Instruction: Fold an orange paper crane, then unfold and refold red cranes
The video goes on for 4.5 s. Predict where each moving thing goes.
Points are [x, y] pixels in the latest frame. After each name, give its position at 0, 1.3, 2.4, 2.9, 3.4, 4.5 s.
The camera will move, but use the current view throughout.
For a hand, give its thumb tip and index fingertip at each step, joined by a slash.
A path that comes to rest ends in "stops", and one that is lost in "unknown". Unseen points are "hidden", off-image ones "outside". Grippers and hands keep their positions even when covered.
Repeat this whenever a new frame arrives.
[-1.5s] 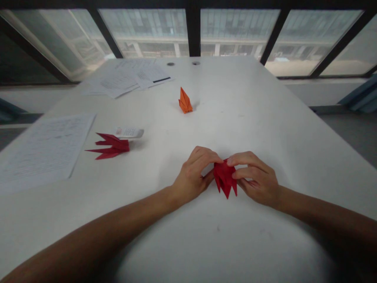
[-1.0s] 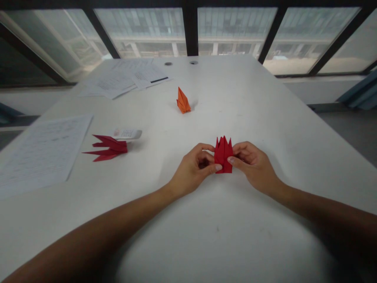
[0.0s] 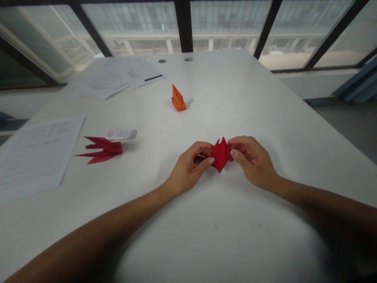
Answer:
red paper crane: [220, 155] [215, 160] [214, 154] [219, 157] [221, 160] [219, 161]
left hand: [216, 159]/[214, 150] [213, 160]/[218, 151] [210, 155]/[211, 155] [216, 160]/[216, 158] stops
right hand: [231, 154]/[229, 143] [229, 163]/[215, 164] [224, 165]/[222, 155] [227, 158]/[224, 158] [232, 158]/[231, 161] [229, 165]/[223, 165]

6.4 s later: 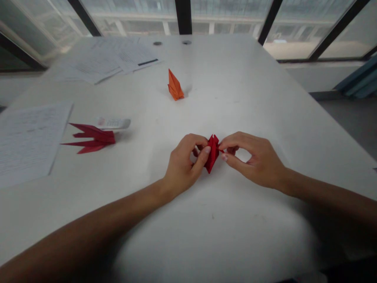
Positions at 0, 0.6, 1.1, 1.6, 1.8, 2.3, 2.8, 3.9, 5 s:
red paper crane: [213, 153] [216, 155] [217, 157] [217, 157] [216, 157] [215, 155] [216, 155] [219, 140] [207, 131]
left hand: [208, 149]/[209, 150] [210, 155]/[213, 155] [212, 157]/[213, 158] [212, 158]/[215, 157] [211, 156]/[213, 157] [209, 152]/[209, 152] [210, 153]/[209, 152] [195, 134]/[192, 136] [187, 131]/[182, 127]
right hand: [224, 156]/[220, 154] [226, 155]/[224, 157] [225, 158]/[221, 156] [224, 157]/[223, 156] [224, 157]/[222, 155] [231, 145]/[227, 142] [225, 153]/[225, 155] [236, 137]/[243, 137] [233, 130]/[238, 137]

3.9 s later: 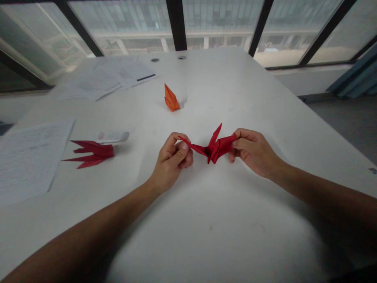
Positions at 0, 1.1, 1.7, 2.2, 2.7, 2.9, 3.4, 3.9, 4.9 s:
red paper crane: [213, 149] [202, 141] [204, 142] [198, 131] [198, 131] [198, 131] [210, 132] [218, 137] [219, 137]
left hand: [190, 145]/[188, 146] [184, 141]/[178, 137] [186, 141]/[182, 139] [179, 136]/[182, 135] [173, 135]/[178, 138] [174, 137]/[177, 135] [203, 159]/[199, 132] [196, 151]/[196, 148] [195, 155]/[197, 151]
right hand: [230, 145]/[237, 145] [228, 138]/[234, 145] [227, 137]/[233, 145] [230, 132]/[232, 134] [228, 136]/[232, 133] [228, 138]/[232, 134] [227, 140]/[229, 135] [233, 137]/[233, 129] [226, 141]/[225, 142]

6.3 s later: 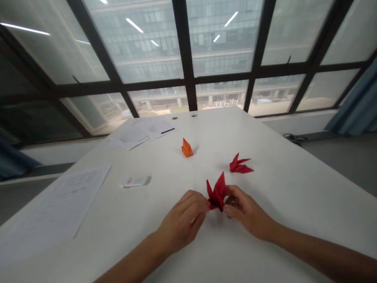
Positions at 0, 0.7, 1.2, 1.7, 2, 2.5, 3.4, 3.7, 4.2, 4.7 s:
red paper crane: [217, 196] [214, 200] [216, 205] [219, 213] [220, 220] [221, 226] [220, 215] [220, 216] [223, 207] [223, 205]
left hand: [204, 212]/[213, 214] [212, 203]/[205, 188] [219, 211]/[213, 187] [221, 219]/[221, 191] [220, 225]/[222, 193] [223, 231]/[225, 197] [224, 221]/[222, 191] [224, 219]/[222, 189] [224, 215]/[216, 182] [223, 209]/[224, 197]
right hand: [222, 208]/[220, 197] [222, 213]/[218, 208] [224, 208]/[223, 212] [228, 205]/[220, 196] [229, 214]/[224, 206] [229, 211]/[228, 215] [222, 203]/[227, 210] [220, 209]/[220, 209] [224, 202]/[225, 200] [227, 201]/[234, 202]

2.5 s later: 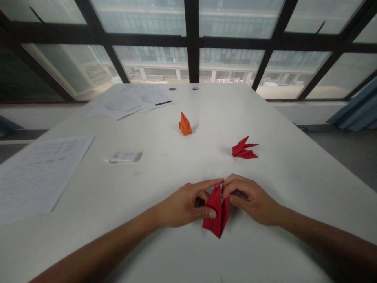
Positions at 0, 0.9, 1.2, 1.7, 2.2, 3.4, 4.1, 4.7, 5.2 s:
red paper crane: [216, 212] [217, 201] [216, 202] [221, 194] [221, 192] [219, 193] [219, 192] [216, 199] [218, 203]
left hand: [218, 216]/[222, 182] [221, 207]/[221, 175] [221, 205]/[220, 174] [221, 202]/[215, 166] [221, 196]/[222, 182] [218, 196]/[216, 172] [215, 195]/[217, 184] [216, 202]/[214, 174] [219, 199]/[215, 200]
right hand: [228, 199]/[225, 201] [220, 190]/[225, 196] [218, 195]/[217, 194] [222, 188]/[223, 185] [226, 187]/[232, 188] [223, 194]/[228, 188] [224, 191]/[221, 187] [228, 189]/[228, 172] [227, 188]/[231, 188]

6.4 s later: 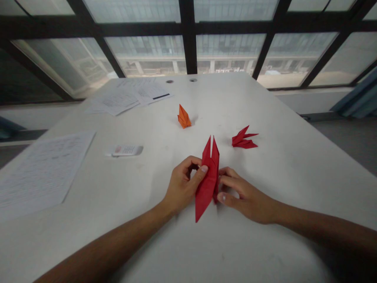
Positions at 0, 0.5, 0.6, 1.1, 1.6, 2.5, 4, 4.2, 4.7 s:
red paper crane: [208, 177] [219, 182] [219, 176] [216, 177] [218, 176] [218, 174] [205, 167] [204, 166] [210, 164]
left hand: [207, 166]/[204, 170] [214, 174]/[213, 179] [214, 173]/[213, 175] [219, 181]/[207, 158] [218, 180]/[214, 160] [218, 177]/[212, 164] [213, 173]/[205, 159] [209, 170]/[202, 159] [211, 168]/[207, 168]
right hand: [217, 199]/[210, 194] [217, 188]/[216, 191] [218, 184]/[216, 182] [219, 183]/[221, 181] [222, 178]/[222, 181] [223, 184]/[219, 174] [222, 179]/[223, 182] [224, 174]/[227, 181] [221, 189]/[221, 189]

